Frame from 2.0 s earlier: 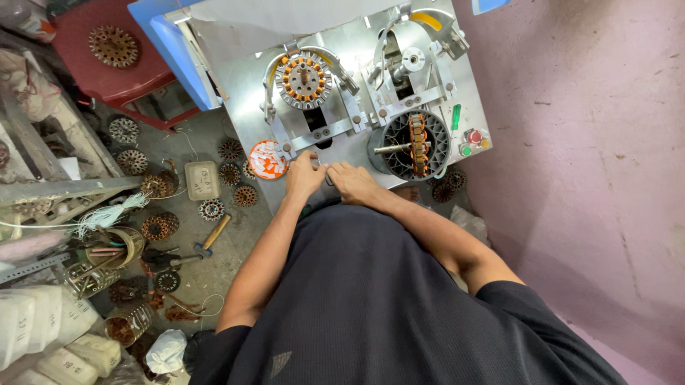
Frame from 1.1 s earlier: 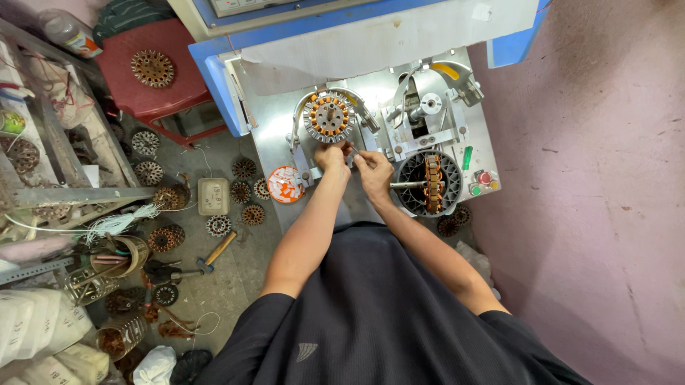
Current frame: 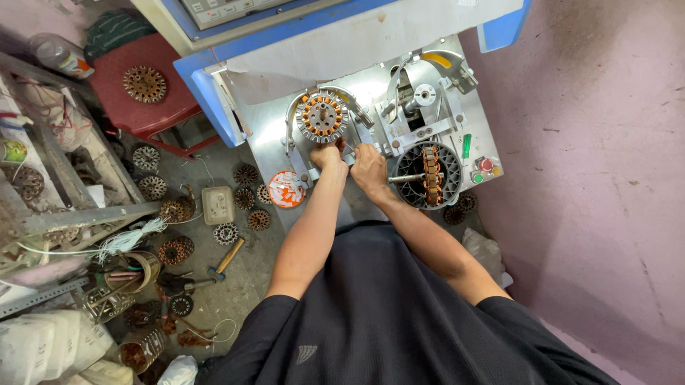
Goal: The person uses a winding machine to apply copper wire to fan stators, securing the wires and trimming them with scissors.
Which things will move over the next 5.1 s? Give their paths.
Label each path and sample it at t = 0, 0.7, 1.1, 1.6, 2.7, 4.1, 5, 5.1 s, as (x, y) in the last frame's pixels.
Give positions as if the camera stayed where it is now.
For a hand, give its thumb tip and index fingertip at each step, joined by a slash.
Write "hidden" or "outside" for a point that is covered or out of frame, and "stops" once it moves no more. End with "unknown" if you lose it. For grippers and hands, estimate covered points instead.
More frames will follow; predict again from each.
copper-wound stator on a steel shaft: (430, 175) (430, 175) (430, 175) (430, 175) (433, 172) (442, 172) (444, 170) (449, 171)
L-shaped steel hex key: (350, 153) (349, 155) (349, 160) (347, 175) (337, 216) stops
left hand: (333, 134)/(330, 132) (327, 134)/(327, 133) (328, 132)/(329, 133) (331, 173)/(331, 174) (412, 189)/(414, 167) (471, 154)/(466, 148) (428, 166)/(424, 167) (431, 169)/(429, 169)
right hand: (357, 150)/(358, 152) (356, 150)/(355, 156) (356, 153)/(353, 156) (358, 172)/(354, 182) (433, 198)/(450, 165) (486, 135)/(508, 123) (467, 169)/(472, 164) (466, 177)/(471, 167)

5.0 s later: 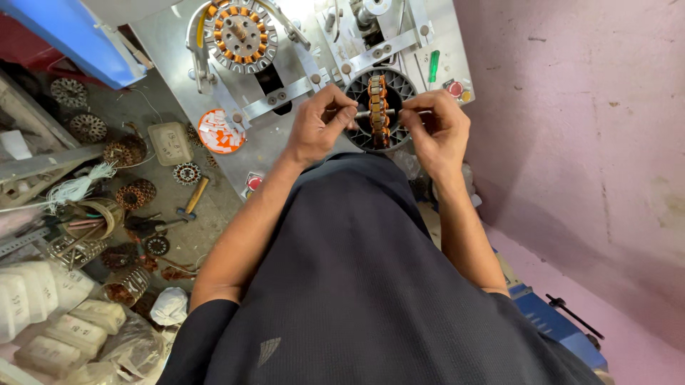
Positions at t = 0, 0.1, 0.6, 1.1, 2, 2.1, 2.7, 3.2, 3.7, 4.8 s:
copper-wound stator on a steel shaft: (378, 111) (382, 113) (376, 114) (372, 117) (379, 114) (380, 111) (379, 102) (396, 99) (398, 98) (387, 109)
left hand: (353, 110)/(349, 111) (355, 114)/(353, 114) (364, 127)/(361, 125) (369, 124)/(369, 121) (347, 87)/(343, 79) (367, 95)/(358, 71) (392, 115)/(388, 108) (405, 111)/(401, 108) (401, 119)/(399, 117) (391, 124)/(391, 117)
right hand: (400, 111)/(405, 104) (397, 123)/(402, 109) (375, 143)/(389, 139) (383, 132)/(397, 133) (427, 99)/(415, 99) (439, 95)/(425, 90) (442, 92)/(455, 92) (457, 96)/(458, 91) (418, 100)/(418, 95) (408, 124)/(408, 120)

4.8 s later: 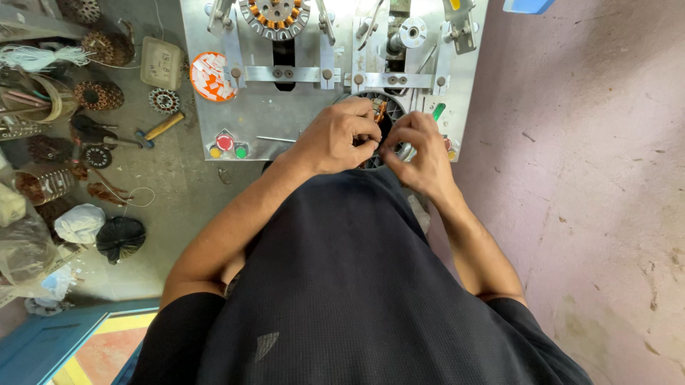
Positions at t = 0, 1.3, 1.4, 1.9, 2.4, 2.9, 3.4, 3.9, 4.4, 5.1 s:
copper-wound stator on a steel shaft: (375, 126) (374, 121) (373, 125) (375, 128) (376, 129) (373, 142) (367, 131) stops
left hand: (372, 142)/(375, 136) (370, 144)/(375, 140) (370, 146)/(373, 141) (370, 146)/(373, 141) (375, 146)/(374, 142) (393, 132)/(391, 122) (370, 142)/(378, 126) (345, 127)/(335, 124) (330, 115)/(324, 105) (319, 138)/(320, 133)
right hand: (387, 151)/(388, 147) (388, 148)/(389, 146) (393, 139)/(397, 138) (389, 152)/(390, 145) (385, 162)/(386, 155) (388, 166)/(387, 160) (384, 137)/(380, 133) (378, 141)/(392, 118) (354, 166)/(405, 121) (362, 153)/(409, 133)

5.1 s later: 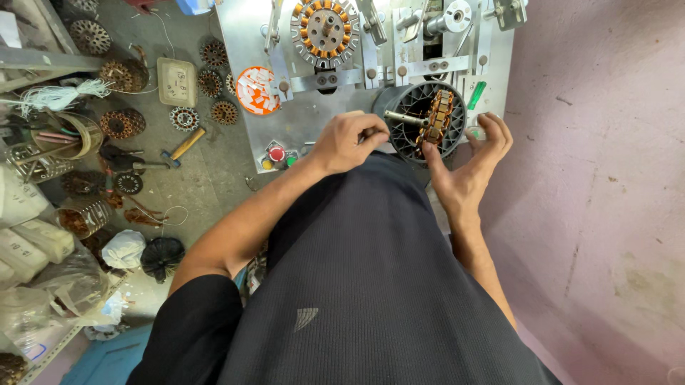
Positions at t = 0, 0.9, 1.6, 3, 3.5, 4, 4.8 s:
copper-wound stator on a steel shaft: (437, 122) (442, 121) (439, 122) (467, 113) (473, 119) (469, 119) (465, 117)
left hand: (385, 137)/(384, 132) (418, 134)/(417, 133) (418, 131)/(417, 130) (476, 139)/(477, 135) (467, 137)/(474, 120) (471, 143)/(467, 135) (465, 137)/(464, 137)
right hand: (430, 144)/(482, 118) (421, 164)/(424, 162) (451, 144)/(458, 141) (499, 134)/(509, 126) (502, 126)/(514, 120) (508, 123)/(529, 120) (499, 150)/(503, 143)

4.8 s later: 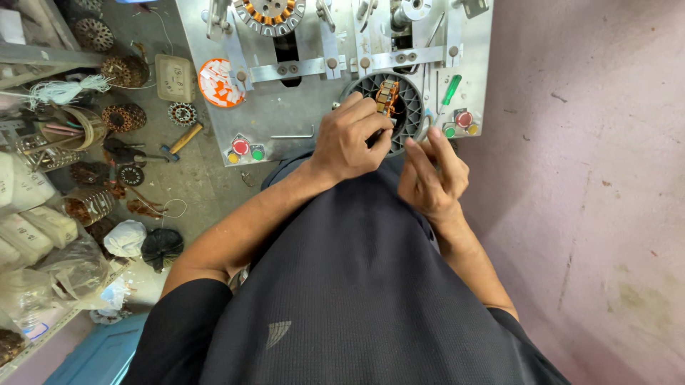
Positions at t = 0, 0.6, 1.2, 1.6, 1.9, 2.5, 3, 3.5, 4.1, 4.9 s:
left hand: (386, 129)/(383, 129) (384, 135)/(382, 131) (382, 137)/(380, 132) stops
right hand: (419, 143)/(412, 136) (406, 135)/(401, 129) (403, 133)/(398, 127) (397, 141)/(400, 136) (397, 148)/(398, 144) (396, 147)/(395, 143) (401, 138)/(402, 134) (397, 140)/(400, 135) (395, 142)/(399, 137) (389, 152)/(393, 144)

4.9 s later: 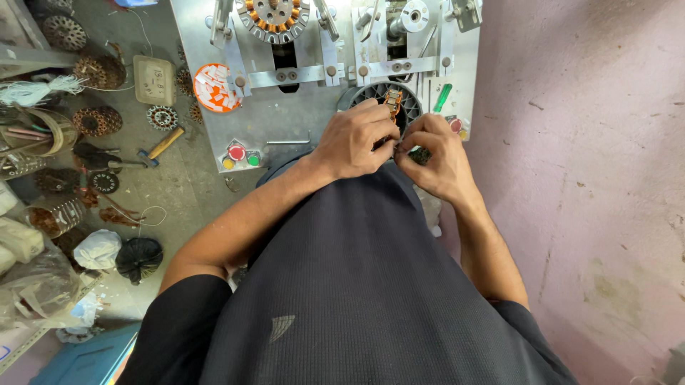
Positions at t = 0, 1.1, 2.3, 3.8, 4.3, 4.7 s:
blue-handled scissors: (421, 103) (421, 103) (424, 126) (400, 197) stops
left hand: (392, 142)/(388, 139) (398, 135)/(395, 127) (345, 118)/(341, 115) (411, 124)/(405, 120) stops
right hand: (400, 153)/(403, 146) (406, 127)/(414, 120) (418, 134)/(426, 136) (396, 226)/(391, 222) stops

